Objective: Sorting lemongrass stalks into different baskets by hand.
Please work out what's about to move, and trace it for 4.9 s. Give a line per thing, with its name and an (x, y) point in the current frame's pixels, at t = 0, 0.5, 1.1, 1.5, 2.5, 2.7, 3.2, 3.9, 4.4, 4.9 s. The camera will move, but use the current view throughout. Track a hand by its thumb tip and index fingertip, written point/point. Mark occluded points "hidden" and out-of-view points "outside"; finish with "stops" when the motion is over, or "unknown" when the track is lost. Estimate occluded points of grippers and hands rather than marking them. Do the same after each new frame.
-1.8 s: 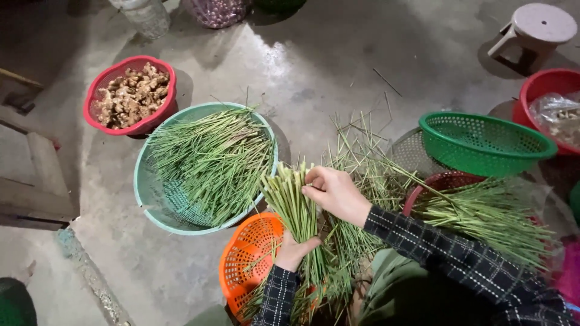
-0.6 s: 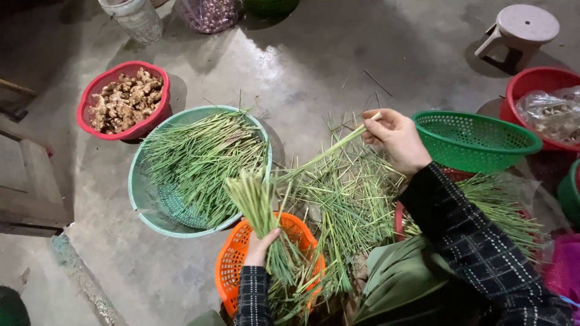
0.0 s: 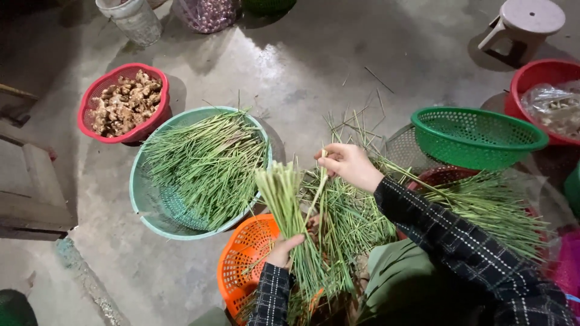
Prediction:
large bundle of lemongrass stalks: (292, 225) (297, 222) stops
small bunch of thick lemongrass stalks: hidden hidden hidden (316, 190) (361, 154) (316, 193) (321, 188) (325, 187) (325, 182) (324, 180)
left hand: (302, 236)/(291, 226) (308, 231)/(283, 225) (302, 228)/(301, 215) (306, 228)/(284, 221) (295, 228)/(286, 221) (305, 229)/(304, 214) (301, 230)/(289, 216) (310, 226)/(282, 221) (312, 229)/(305, 210) (309, 227)/(292, 213)
right hand: (322, 163)/(317, 158) (331, 153)/(331, 128) (301, 197)/(301, 189) (310, 177)/(305, 180) (340, 142)/(338, 143) (302, 197)/(309, 192) (305, 192)/(305, 190) (307, 188)/(309, 166) (308, 179)/(312, 184) (308, 188)/(306, 172)

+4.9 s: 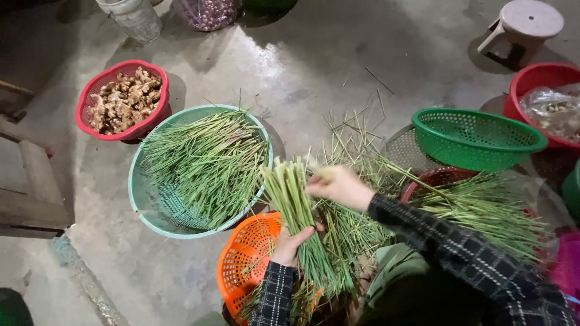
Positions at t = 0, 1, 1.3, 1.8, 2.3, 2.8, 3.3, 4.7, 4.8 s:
small bunch of thick lemongrass stalks: (326, 181) (347, 164) (332, 188) (324, 193) (356, 167) (328, 190) (385, 137) (351, 165) (348, 165)
left hand: (310, 229)/(293, 214) (309, 233)/(296, 222) (305, 235)/(300, 219) (314, 239)/(300, 214) (310, 236)/(288, 217) (315, 240)/(295, 220) (307, 235)/(293, 216) (310, 242)/(290, 219) (309, 244)/(296, 216)
right hand: (311, 189)/(308, 173) (336, 155)/(333, 138) (320, 195)/(324, 193) (304, 198)/(305, 187) (337, 152)/(341, 134) (308, 188)/(311, 189) (363, 124)/(362, 116) (333, 150)/(329, 144) (326, 157)/(329, 157)

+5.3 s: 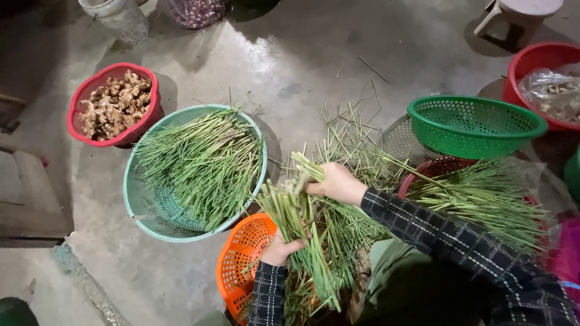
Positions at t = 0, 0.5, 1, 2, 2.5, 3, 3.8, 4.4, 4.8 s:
small bunch of thick lemongrass stalks: (326, 181) (364, 149) (354, 158) (341, 167) (351, 161) (340, 164) (336, 169) stops
left hand: (306, 242)/(306, 226) (302, 235)/(297, 219) (305, 239)/(301, 211) (315, 227)/(295, 215) (313, 221)/(301, 220) (319, 229)/(305, 224) (321, 231)/(309, 227) (304, 226)/(297, 209) (307, 227)/(296, 208)
right hand: (306, 190)/(315, 191) (331, 123)/(333, 127) (330, 147)/(325, 150) (314, 158)/(313, 157) (326, 149)/(326, 149) (316, 167)/(319, 163) (313, 170)/(314, 167) (311, 168)/(317, 166) (312, 171)/(319, 169)

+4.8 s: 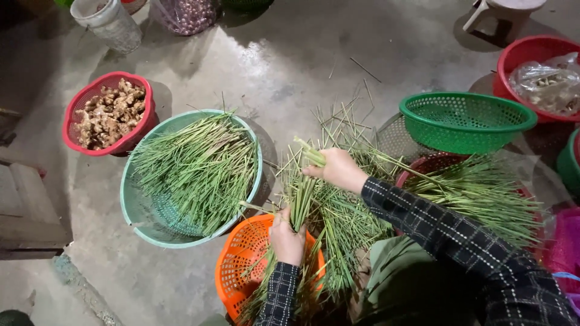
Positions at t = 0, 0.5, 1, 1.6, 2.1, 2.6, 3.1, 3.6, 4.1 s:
small bunch of thick lemongrass stalks: (330, 167) (361, 149) (330, 166) (316, 184) (387, 125) (378, 125) (345, 161) (357, 153) (398, 138)
left hand: (304, 227)/(293, 208) (299, 220)/(290, 213) (316, 218)/(302, 209) (314, 219)/(300, 202) (352, 204)/(334, 181) (302, 176)/(293, 179) (325, 174)/(324, 172) (339, 180)/(339, 178) (321, 189)/(317, 175)
right hand: (306, 171)/(313, 169) (334, 129)/(336, 133) (306, 167)/(316, 159) (298, 188)/(307, 181) (360, 101)/(367, 97) (354, 117)/(354, 112) (320, 156)/(327, 158) (334, 136)/(336, 137) (385, 121)/(381, 120)

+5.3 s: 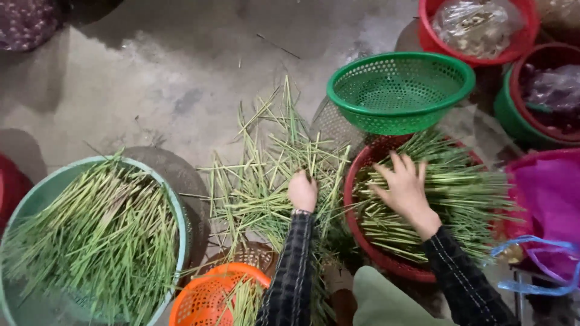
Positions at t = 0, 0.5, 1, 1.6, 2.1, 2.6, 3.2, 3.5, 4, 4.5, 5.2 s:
thin bunch of lemongrass stalks: hidden (293, 179) (304, 183) (342, 159) (306, 199) (299, 193) (308, 190) (337, 174) (310, 166) (305, 178) (286, 210)
handful of loose lemongrass stalks: hidden hidden hidden hidden hidden hidden hidden hidden hidden (246, 196) (257, 189)
left hand: (312, 180)/(307, 181) (313, 197)/(304, 198) (305, 195)/(301, 199) (339, 201)/(331, 196) (312, 208)/(311, 207) (309, 223)/(306, 219) (270, 213)/(279, 217) (299, 230)/(289, 213) (236, 168)/(237, 163) (290, 205)/(289, 201) (272, 194)/(267, 191)
right hand: (372, 189)/(375, 170) (293, 183)/(286, 176) (300, 185)/(298, 177) (337, 151)/(329, 149) (304, 198)/(305, 193) (296, 194)/(295, 193) (304, 195)/(303, 188) (329, 166)/(322, 161) (303, 173)/(300, 172) (286, 174)/(286, 182) (283, 227)/(284, 211)

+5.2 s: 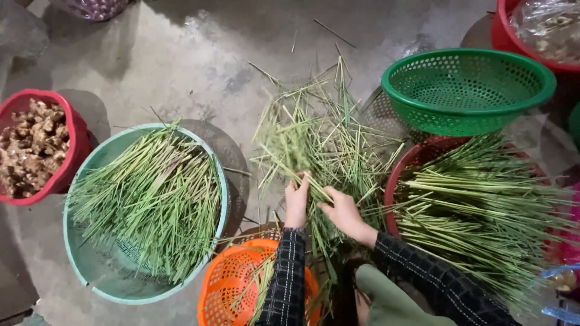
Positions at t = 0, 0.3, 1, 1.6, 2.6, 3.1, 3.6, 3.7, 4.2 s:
thin bunch of lemongrass stalks: (321, 192) (344, 181) (324, 158) (354, 151) (336, 164) (324, 220) (429, 211) (454, 201) (480, 250)
handful of loose lemongrass stalks: (295, 168) (296, 171) (309, 180) hidden hidden hidden hidden hidden hidden
left hand: (309, 175)/(303, 173) (308, 181)/(306, 179) (322, 184)/(320, 183) (323, 189)/(319, 171) (295, 182)/(291, 176) (282, 242)/(283, 241) (249, 279)/(252, 268) (242, 280)/(237, 269) (262, 253)/(267, 246)
right hand: (317, 207)/(319, 193) (321, 182)/(321, 173) (305, 160)/(305, 157) (332, 151)/(332, 150) (315, 168)/(314, 166) (306, 214)/(304, 205) (409, 195)/(399, 185) (440, 203)/(439, 180) (355, 266)/(342, 239)

